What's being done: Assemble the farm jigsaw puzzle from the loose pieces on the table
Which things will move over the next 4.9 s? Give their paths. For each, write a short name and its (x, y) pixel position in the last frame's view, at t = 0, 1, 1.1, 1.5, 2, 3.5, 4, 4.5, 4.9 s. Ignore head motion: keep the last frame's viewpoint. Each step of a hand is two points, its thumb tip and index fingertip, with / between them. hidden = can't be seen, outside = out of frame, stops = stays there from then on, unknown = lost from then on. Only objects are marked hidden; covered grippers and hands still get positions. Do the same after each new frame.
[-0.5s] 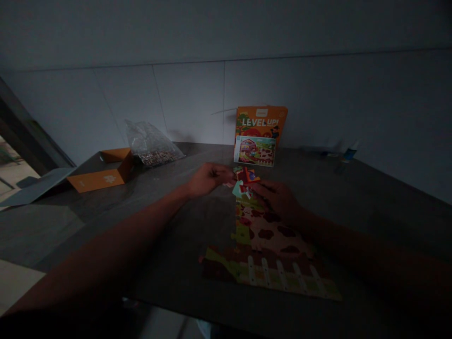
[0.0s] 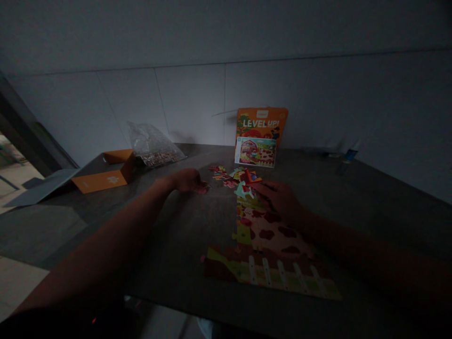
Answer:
left hand: (207, 193)/(198, 191) (206, 175)/(200, 180) (204, 176)/(197, 178) (234, 188)/(233, 181) (226, 188)/(231, 190) (231, 185)/(237, 171) (207, 176)/(205, 173) (223, 178)/(225, 181) (224, 182)/(227, 183)
right hand: (253, 184)/(259, 198) (250, 190)/(256, 205) (250, 190)/(257, 206) (244, 201)/(247, 212) (245, 199)/(250, 210) (244, 213)/(238, 209) (248, 213)/(252, 216) (244, 214)/(241, 210) (249, 197)/(258, 208)

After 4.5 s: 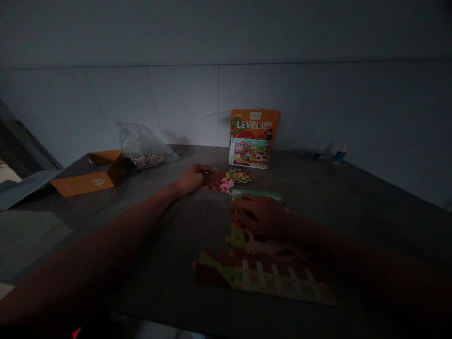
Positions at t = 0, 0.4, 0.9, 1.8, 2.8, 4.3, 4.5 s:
green and peach puzzle piece: hidden hidden hidden hidden hidden (209, 184) (209, 195)
pink puzzle piece: (226, 185) (229, 183) (194, 179) hidden hidden hidden hidden
left hand: (217, 180)/(219, 182) (218, 184)/(220, 185) (195, 175)/(188, 177) (213, 180)/(211, 178) (218, 187)/(218, 183) (198, 185)/(202, 182) unknown
right hand: (238, 216)/(235, 213) (243, 198)/(251, 210) (241, 204)/(244, 212) (239, 204)/(242, 212) (240, 199)/(237, 198) (199, 190)/(207, 178) (212, 178)/(213, 171)

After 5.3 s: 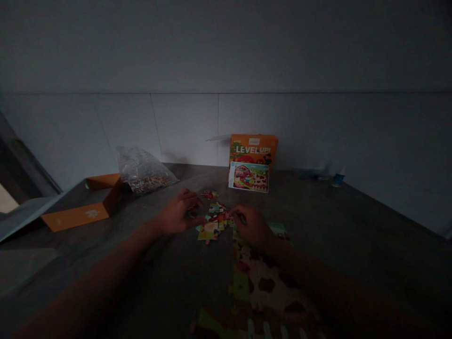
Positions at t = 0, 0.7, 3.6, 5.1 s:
green and peach puzzle piece: (209, 232) (215, 231) (184, 224) (184, 224)
left hand: (205, 222)/(204, 214) (210, 241)/(210, 228) unknown
right hand: (235, 218)/(229, 217) (209, 248)/(215, 228) unknown

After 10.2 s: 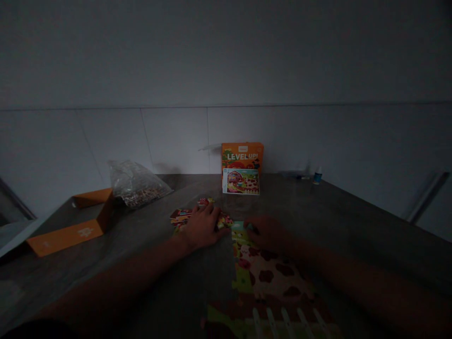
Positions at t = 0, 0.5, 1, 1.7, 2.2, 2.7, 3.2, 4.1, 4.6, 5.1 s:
red and white barn puzzle piece: hidden hidden (235, 221) (236, 220) (234, 220) (234, 221) (237, 212) stops
dark red patterned puzzle piece: hidden hidden hidden hidden hidden hidden (223, 217) (182, 205) (181, 212) (179, 219)
left hand: (228, 229)/(220, 216) (231, 230)/(233, 222) (228, 222)/(229, 211) (229, 224)/(231, 209) (230, 230)/(230, 213) (228, 225)/(229, 209) (223, 215)/(224, 203) (180, 199)/(185, 201) (216, 220)/(212, 211) (224, 231)/(221, 220)
right hand: (249, 233)/(244, 231) (234, 235)/(229, 231) (241, 220)/(241, 225) (240, 220)/(246, 227) (240, 220)/(242, 233) (240, 216)/(241, 234) (247, 209)/(247, 225) (245, 211)/(248, 229) stops

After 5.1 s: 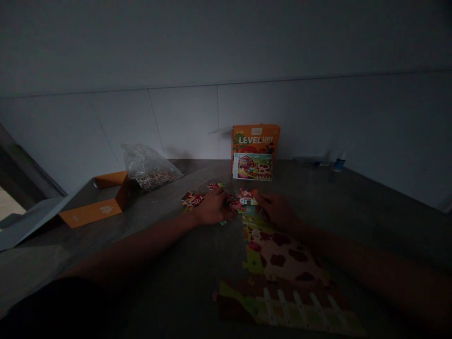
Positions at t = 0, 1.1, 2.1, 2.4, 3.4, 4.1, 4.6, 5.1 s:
blue overalls puzzle piece: hidden hidden (235, 214) (229, 233) (232, 238) (234, 248) (234, 258) (234, 260)
left hand: (234, 215)/(231, 204) (227, 198)/(227, 194) (227, 210)/(228, 210) (224, 219)/(228, 220) (228, 227)/(230, 229) (232, 240)/(225, 239) (230, 252)/(225, 247) (228, 256)/(227, 252)
right hand: (254, 196)/(258, 212) (252, 192)/(254, 200) (245, 210)/(249, 219) (238, 227)/(249, 238) (255, 209)/(259, 218) (247, 242)/(249, 247) (245, 250)/(247, 253) (244, 253)/(248, 255)

